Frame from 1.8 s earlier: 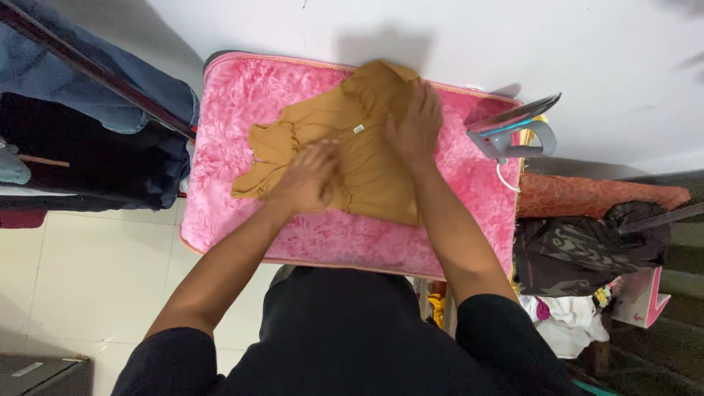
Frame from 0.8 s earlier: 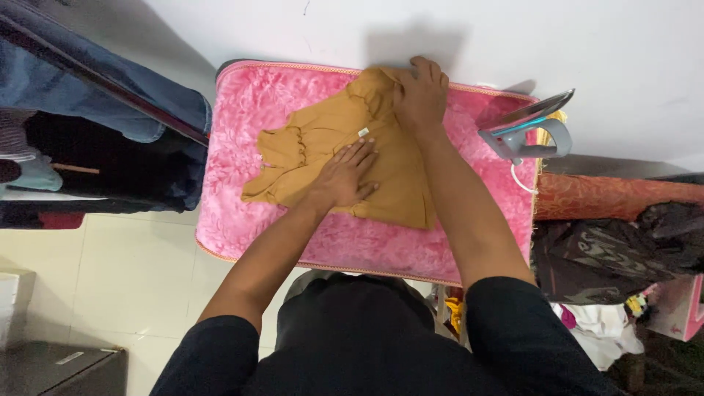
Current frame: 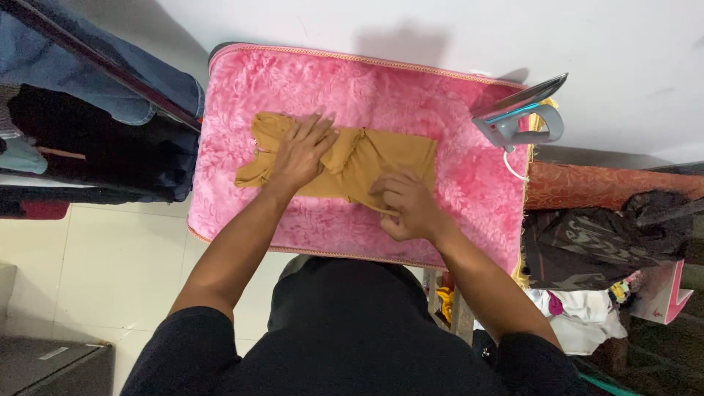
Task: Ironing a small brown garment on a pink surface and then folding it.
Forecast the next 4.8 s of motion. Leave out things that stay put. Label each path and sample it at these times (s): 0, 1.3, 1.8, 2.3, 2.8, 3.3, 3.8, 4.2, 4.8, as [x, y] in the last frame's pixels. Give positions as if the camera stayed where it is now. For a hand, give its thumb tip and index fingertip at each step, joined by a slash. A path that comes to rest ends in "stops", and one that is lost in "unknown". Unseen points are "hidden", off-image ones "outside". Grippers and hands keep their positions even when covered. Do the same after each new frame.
left hand: [318, 156]/[336, 131] [292, 140]/[310, 116] [330, 179]/[350, 139] [307, 143]/[298, 113] [291, 145]/[307, 120] [289, 145]/[308, 121] [287, 140]/[306, 121] [283, 132]/[286, 105] [347, 161]/[347, 130]
right hand: [387, 215]/[387, 207] [414, 132]/[417, 130] [366, 159]/[370, 127] [368, 146]/[377, 116] [410, 142]/[423, 128] [425, 141]/[440, 152] [432, 131]/[442, 133] [436, 128]/[454, 115] [349, 161]/[355, 128]

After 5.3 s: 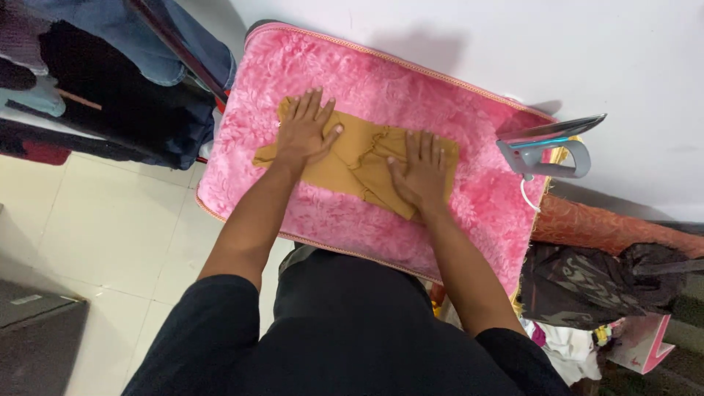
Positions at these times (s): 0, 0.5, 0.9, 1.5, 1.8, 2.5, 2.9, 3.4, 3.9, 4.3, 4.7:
left hand: [341, 128]/[331, 98] [298, 122]/[311, 103] [308, 108]/[314, 101] [299, 111]/[312, 98] [295, 117]/[306, 108] [301, 136]/[313, 119] [268, 139]/[269, 132] [312, 143]/[304, 142] [310, 136]/[301, 126] [343, 177]/[370, 150] [352, 177]/[378, 161]
right hand: [390, 159]/[410, 131] [368, 178]/[384, 142] [395, 180]/[404, 171] [442, 111]/[443, 107] [420, 182]/[417, 176] [387, 205]/[402, 194] [354, 180]/[359, 161] [338, 154]/[342, 143] [337, 178]/[340, 161] [380, 215]/[388, 191] [413, 211]/[418, 207]

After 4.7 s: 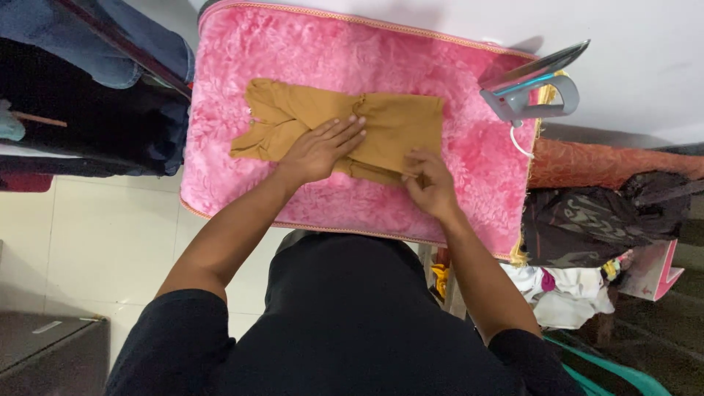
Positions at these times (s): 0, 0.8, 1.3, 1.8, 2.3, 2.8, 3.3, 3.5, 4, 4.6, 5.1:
left hand: [338, 152]/[362, 130] [360, 186]/[371, 161] [361, 183]/[369, 170] [367, 175]/[368, 166] [369, 163]/[372, 156] [371, 185]/[374, 167] [361, 182]/[366, 172] [354, 167]/[361, 150] [334, 128]/[324, 92] [331, 143]/[338, 111] [368, 178]/[384, 158]
right hand: [405, 176]/[409, 172] [402, 185]/[406, 179] [387, 186]/[391, 162] [383, 186]/[389, 163] [395, 166]/[404, 158] [385, 173]/[388, 154] [389, 190]/[383, 163] [384, 158]/[388, 133] [367, 125]/[389, 97] [417, 136]/[436, 107] [410, 117]/[432, 93]

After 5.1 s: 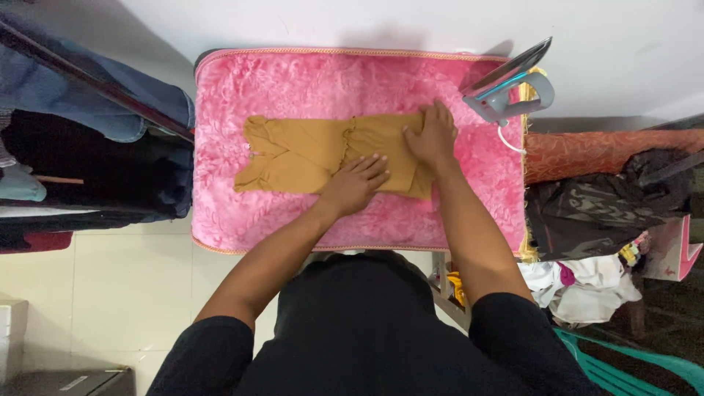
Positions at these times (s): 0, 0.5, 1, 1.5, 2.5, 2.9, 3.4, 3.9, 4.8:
left hand: [374, 193]/[387, 171] [371, 181]/[382, 166] [363, 195]/[378, 181] [366, 205]/[379, 190] [372, 151]/[377, 138] [355, 159]/[348, 138] [334, 134]/[337, 132] [334, 134]/[321, 112] [347, 175]/[348, 163]
right hand: [406, 130]/[423, 104] [395, 181]/[390, 133] [405, 184]/[396, 172] [337, 134]/[344, 100] [432, 123]/[409, 165] [395, 125]/[382, 122] [389, 135]/[382, 131] [394, 155]/[389, 141] [393, 186]/[385, 154]

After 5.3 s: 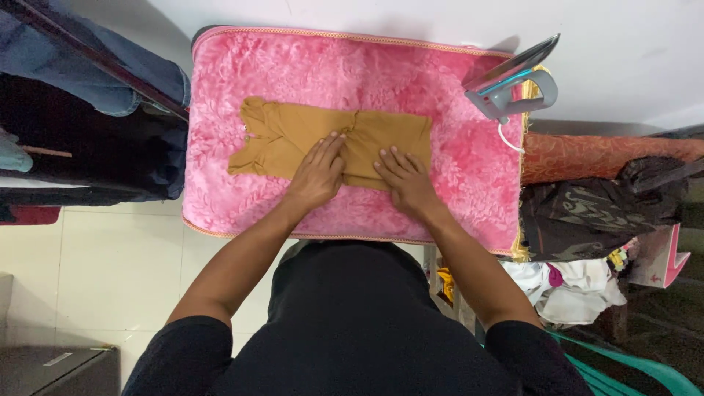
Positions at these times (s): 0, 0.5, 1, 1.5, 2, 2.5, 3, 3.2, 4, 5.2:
left hand: [338, 172]/[339, 162] [340, 176]/[340, 160] [342, 142]/[336, 107] [297, 124]/[278, 96] [290, 128]/[271, 98] [282, 129]/[256, 97] [203, 134]/[196, 133] [225, 161]/[224, 169] [274, 156]/[276, 173] [389, 179]/[384, 143]
right hand: [397, 184]/[376, 161] [385, 191]/[375, 166] [343, 121]/[354, 94] [383, 132]/[407, 106] [326, 146]/[338, 118] [383, 153]/[405, 129] [389, 116]/[406, 98] [312, 120]/[325, 88] [324, 142]/[342, 106] [403, 145]/[419, 127]

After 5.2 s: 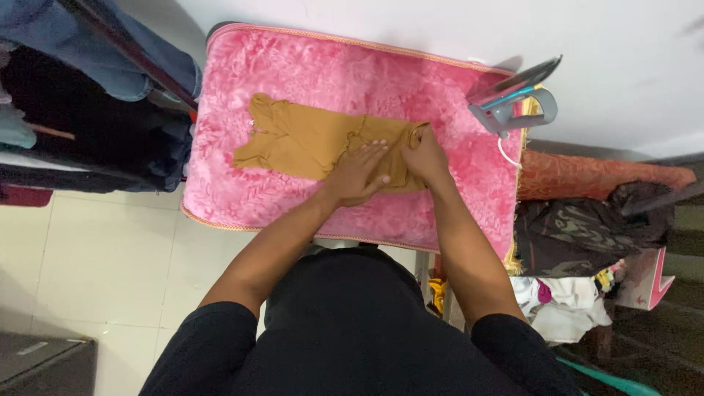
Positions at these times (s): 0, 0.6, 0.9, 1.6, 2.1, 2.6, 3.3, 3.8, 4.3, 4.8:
small mustard-brown garment: [339, 147] [316, 143] [316, 143] [311, 143] [308, 140] [306, 136] [316, 137] [340, 140] stops
left hand: [387, 179]/[383, 144] [364, 145]/[363, 143] [378, 155]/[368, 148] [325, 164]/[320, 165] [314, 161]/[308, 159] [285, 149]/[262, 140] [306, 151]/[295, 139] [344, 180]/[349, 168] [355, 192]/[356, 180] [342, 208]/[350, 187]
right hand: [401, 148]/[417, 131] [385, 129]/[377, 122] [388, 137]/[388, 126] [354, 113]/[353, 108] [343, 118]/[344, 105] [315, 156]/[324, 120] [319, 156]/[326, 121] [354, 112]/[355, 111] [373, 116]/[381, 110] [319, 139]/[331, 107]

